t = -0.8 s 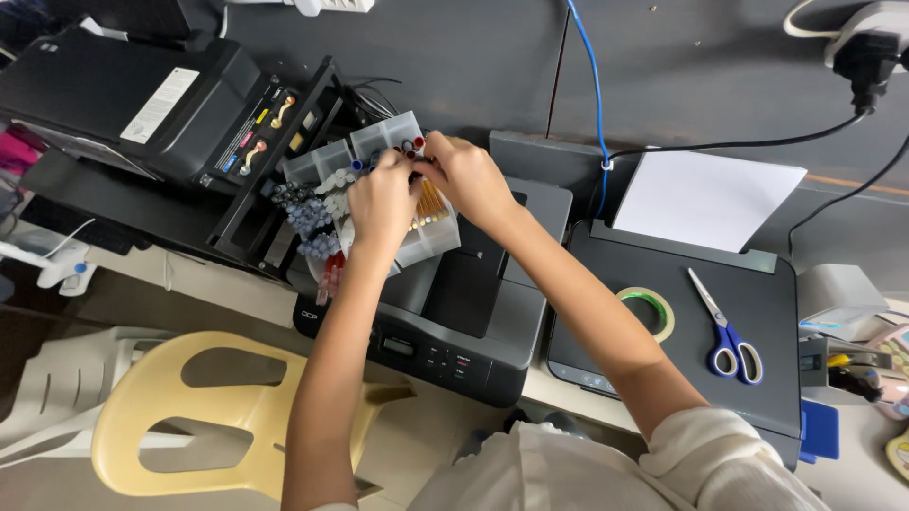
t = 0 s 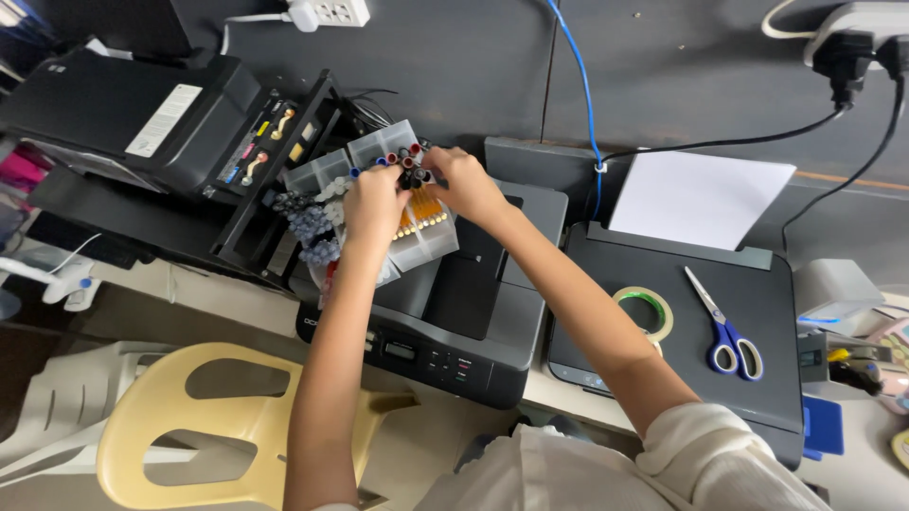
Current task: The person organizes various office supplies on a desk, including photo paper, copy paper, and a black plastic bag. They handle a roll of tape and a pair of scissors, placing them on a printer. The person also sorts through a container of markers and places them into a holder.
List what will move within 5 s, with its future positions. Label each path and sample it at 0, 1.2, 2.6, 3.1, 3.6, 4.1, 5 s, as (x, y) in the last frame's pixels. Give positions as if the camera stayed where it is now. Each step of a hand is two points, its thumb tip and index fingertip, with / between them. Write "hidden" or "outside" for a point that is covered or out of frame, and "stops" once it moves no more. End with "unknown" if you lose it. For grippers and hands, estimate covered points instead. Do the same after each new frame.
bunch of black markers: (413, 176) (409, 170) (403, 177) (398, 186) (393, 186) (390, 183) (385, 182)
right hand: (428, 187)/(429, 160) (417, 186)/(428, 169) (413, 178)/(413, 165) (408, 184)/(413, 172) (405, 181)/(412, 171) (400, 186)/(402, 171) (396, 173)/(403, 170)

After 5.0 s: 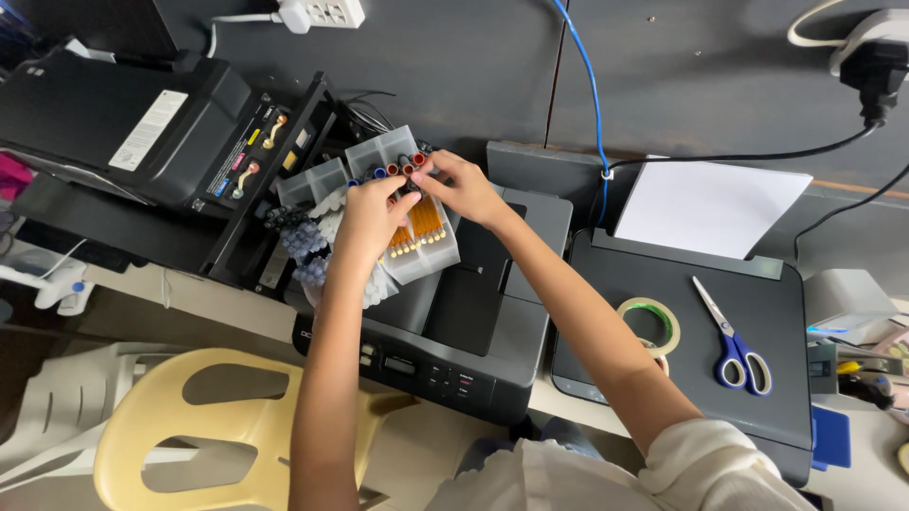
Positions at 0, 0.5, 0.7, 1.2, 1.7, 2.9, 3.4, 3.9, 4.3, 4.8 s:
blue-handled scissors: (731, 342) (731, 342) (731, 342) (731, 342) (687, 400) (742, 380) (714, 368) (693, 365) (729, 379) (729, 379)
tape roll with green core: (648, 326) (648, 326) (648, 326) (648, 326) (648, 326) (648, 326) (648, 326) (648, 326) (648, 326) (542, 352)
thin beige tape roll: (649, 361) (649, 361) (649, 361) (649, 361) (649, 361) (649, 361) (649, 361) (649, 361) (622, 373) (590, 388)
left hand: (417, 199)/(409, 179) (411, 202)/(403, 196) (436, 203)/(421, 185) (672, 379)/(680, 357) (658, 426)/(705, 414) (695, 422)/(706, 384) (688, 422)/(696, 397) (698, 422)/(700, 408) (602, 386)/(607, 368) (537, 383)/(534, 370)
right hand: (415, 176)/(421, 173) (414, 187)/(416, 177) (440, 212)/(443, 175) (683, 349)/(699, 331) (657, 431)/(700, 411) (721, 377)/(782, 369) (690, 371)/(740, 356) (673, 373)/(731, 356) (644, 412)/(644, 395) (564, 416)/(567, 403)

